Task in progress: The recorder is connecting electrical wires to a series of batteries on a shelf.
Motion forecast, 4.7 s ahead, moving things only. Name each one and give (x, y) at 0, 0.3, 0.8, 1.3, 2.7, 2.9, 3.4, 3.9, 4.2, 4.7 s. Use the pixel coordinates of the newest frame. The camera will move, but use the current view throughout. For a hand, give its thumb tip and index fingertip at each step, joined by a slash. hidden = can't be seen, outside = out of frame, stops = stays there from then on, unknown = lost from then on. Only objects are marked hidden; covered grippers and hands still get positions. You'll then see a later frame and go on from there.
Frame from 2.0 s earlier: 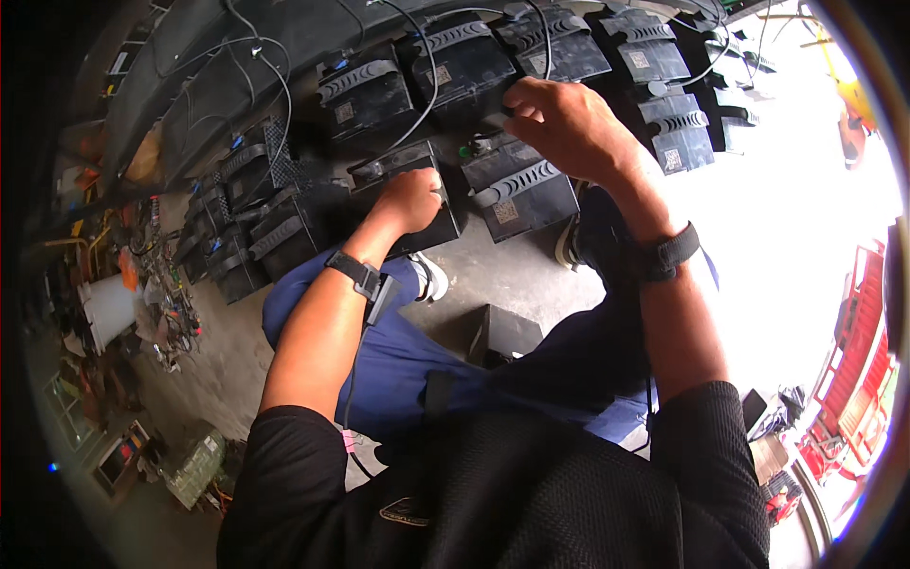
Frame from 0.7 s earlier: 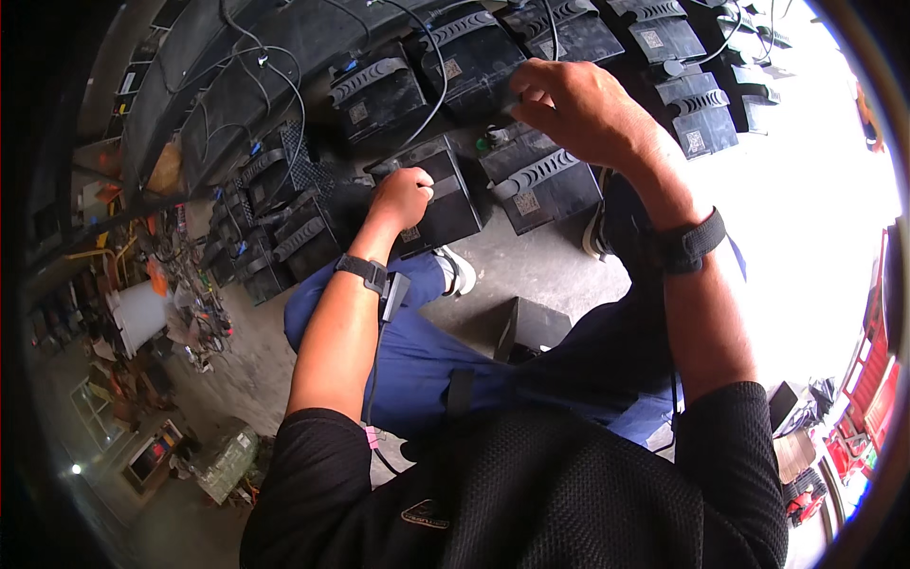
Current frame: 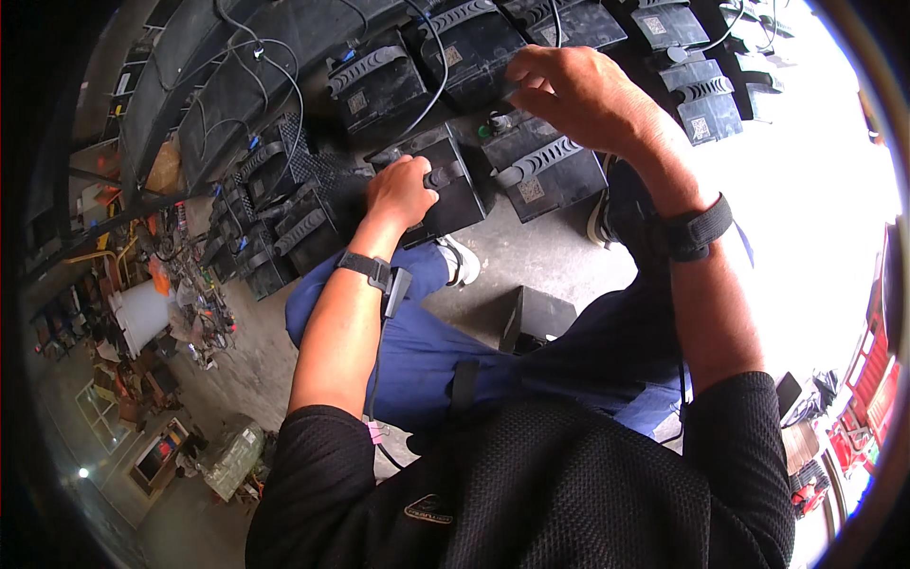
left hand: (431, 195)/(423, 171) (445, 187)/(437, 163) (453, 186)/(448, 163) (457, 184)/(455, 161) (432, 209)/(414, 197) (433, 190)/(420, 200) (417, 166)/(414, 181) (430, 177)/(416, 171) (441, 184)/(419, 173) (444, 183)/(432, 177)
right hand: (519, 94)/(519, 75) (525, 90)/(522, 70) (522, 90)/(527, 73) (517, 94)/(521, 77) (478, 126)/(481, 110) (491, 114)/(493, 98) (505, 99)/(518, 87) (513, 98)/(521, 84) stops

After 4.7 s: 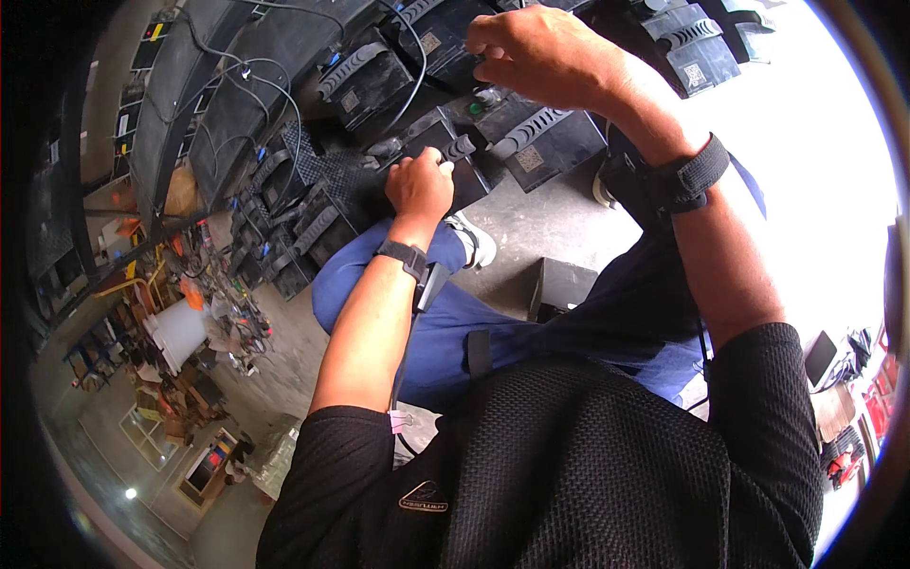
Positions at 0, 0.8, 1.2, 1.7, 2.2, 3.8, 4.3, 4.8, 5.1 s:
left hand: (446, 165)/(434, 161) (451, 162)/(440, 158) (492, 168)/(447, 154) (486, 154)/(447, 150) (485, 153)/(448, 147) (461, 142)/(448, 147) (465, 144)/(446, 149) (496, 164)/(482, 145) (493, 159)/(482, 144)
right hand: (488, 71)/(497, 56) (488, 64)/(487, 46) (498, 67)/(503, 53) (503, 63)/(513, 49) (501, 65)/(508, 49) (507, 66)/(516, 49) (507, 63)/(515, 48) (504, 49)/(513, 39) (501, 54)/(511, 42)

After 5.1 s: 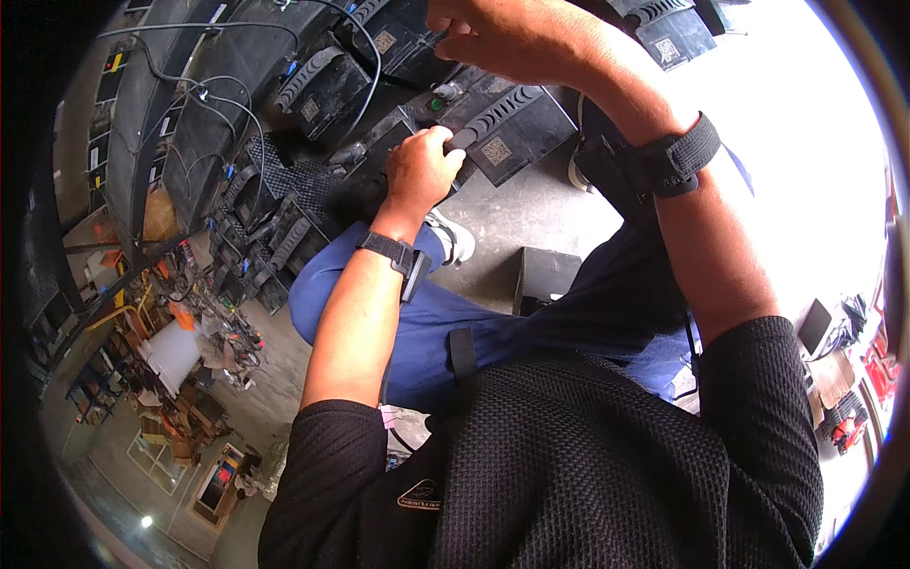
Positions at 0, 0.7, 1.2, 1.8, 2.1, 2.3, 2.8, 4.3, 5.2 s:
left hand: (460, 154)/(448, 140) (458, 151)/(444, 145) (469, 162)/(463, 172) (482, 174)/(474, 168) (488, 186)/(479, 177) (478, 181)/(469, 175) (364, 189)/(350, 192) (367, 203)/(349, 186) (371, 201)/(347, 190)
right hand: (453, 47)/(463, 32) (457, 46)/(465, 32) (454, 46)/(465, 34) (447, 50)/(458, 35) (446, 53)/(454, 39) (451, 52)/(461, 37) (422, 65)/(431, 49) (429, 57)/(439, 46) (427, 60)/(439, 47)

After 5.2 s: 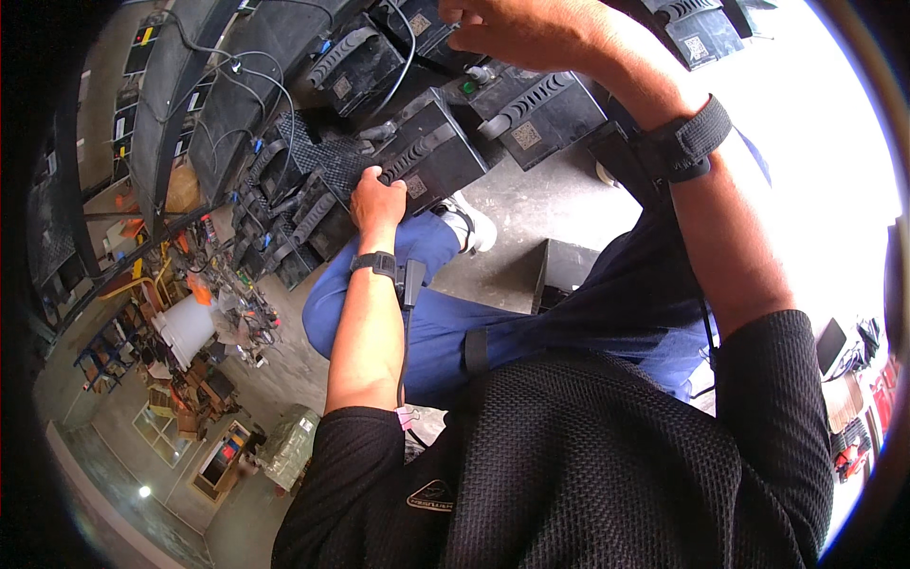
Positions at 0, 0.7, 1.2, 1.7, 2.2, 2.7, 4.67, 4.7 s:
left hand: (398, 181)/(375, 169) (399, 171)/(382, 170) (386, 176)/(373, 174) (384, 177)/(373, 175) (380, 176)/(376, 178) (396, 158)/(382, 178) (415, 152)/(367, 164) (418, 151)/(367, 161)
right hand: (462, 38)/(474, 28) (465, 37)/(477, 27) (464, 40)/(474, 29) (469, 33)/(480, 26) (471, 32)/(484, 24) (472, 33)/(487, 25) (478, 33)/(488, 23) (482, 32)/(491, 22)

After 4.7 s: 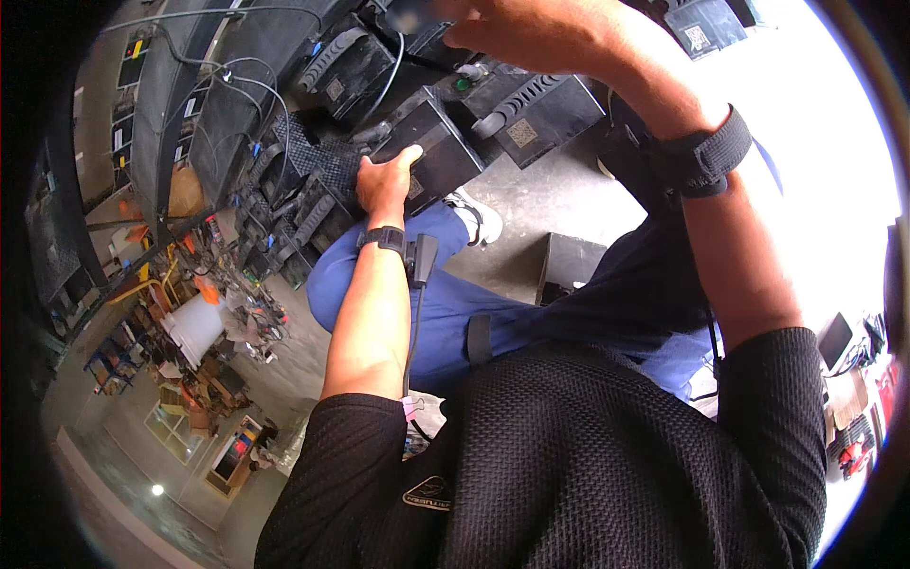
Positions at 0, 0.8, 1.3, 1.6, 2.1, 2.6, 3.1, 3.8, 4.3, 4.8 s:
ribbed black battery carrying handle: (411, 152) (417, 155) (415, 154) (414, 154) (414, 154) (412, 152) (406, 159) (393, 167) stops
left hand: (410, 153)/(360, 166) (414, 153)/(362, 161) (413, 152)/(364, 160) (413, 154)/(362, 163) (412, 155)/(363, 163) (403, 159)/(362, 159) (451, 169)/(433, 130) (504, 156)/(492, 117) (510, 150)/(499, 114) (494, 117)/(501, 98)
right hand: (458, 37)/(468, 26) (449, 47)/(449, 27) (444, 49)/(443, 28) (444, 51)/(445, 30) (446, 48)/(445, 28) (448, 39)/(455, 22) (456, 34)/(466, 16) (449, 39)/(446, 22) (424, 24)/(425, 13) (401, 115)/(402, 107)

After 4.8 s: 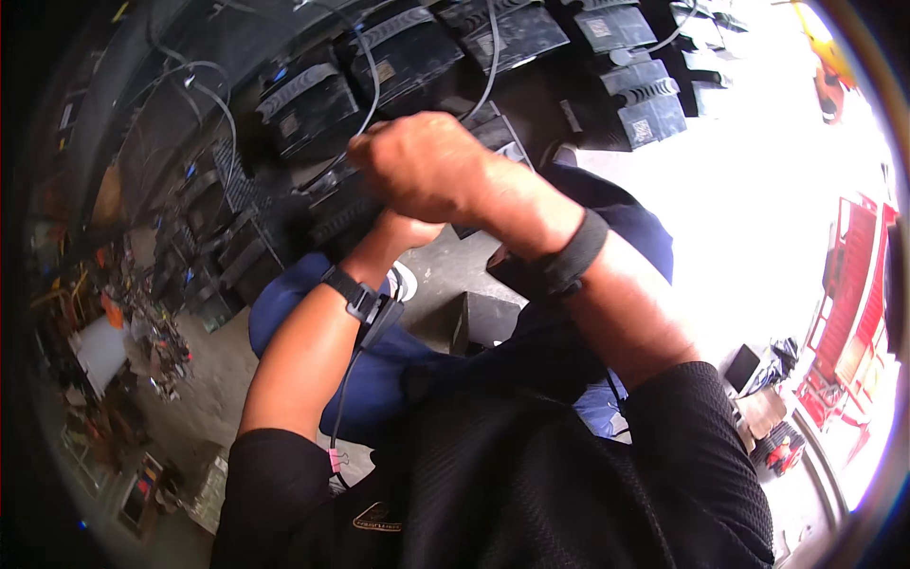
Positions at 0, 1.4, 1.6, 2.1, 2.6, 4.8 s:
left hand: (451, 184)/(459, 164) (427, 190)/(433, 167) (443, 197)/(443, 172) (475, 183)/(467, 153) (467, 170)/(460, 153) (454, 170)/(454, 152)
right hand: (374, 173)/(375, 164) (366, 160)/(376, 152) (363, 180)/(370, 176) (380, 192)/(374, 173) (395, 165)/(382, 146) (377, 180)/(377, 168)

